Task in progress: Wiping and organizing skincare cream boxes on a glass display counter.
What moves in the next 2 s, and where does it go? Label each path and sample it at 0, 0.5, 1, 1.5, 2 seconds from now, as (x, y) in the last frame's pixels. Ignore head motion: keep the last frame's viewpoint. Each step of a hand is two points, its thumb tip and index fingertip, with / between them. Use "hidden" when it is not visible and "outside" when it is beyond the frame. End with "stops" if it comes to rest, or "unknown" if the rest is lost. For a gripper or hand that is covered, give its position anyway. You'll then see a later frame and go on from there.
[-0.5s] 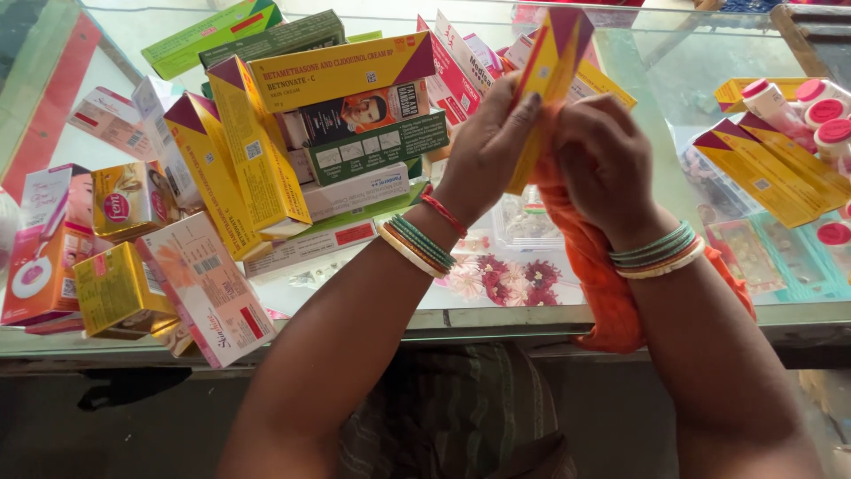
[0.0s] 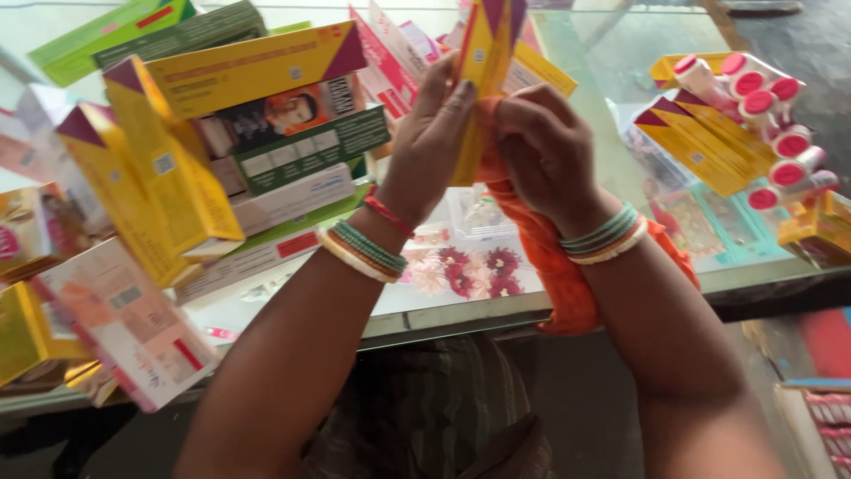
yellow and maroon cream boxes: (487, 77) (452, 67) (451, 71) (426, 63) (432, 62)
orange cloth: (548, 246) (564, 262) (557, 256) (552, 249) (551, 248)
left hand: (463, 85)/(478, 52) (427, 72)/(447, 41) (440, 83)/(456, 60) (395, 54)/(420, 34) (405, 56)/(429, 37)
right hand: (503, 126)/(494, 110) (459, 189)/(444, 187) (473, 174)/(459, 170) (479, 163)/(461, 161) (477, 163)/(460, 161)

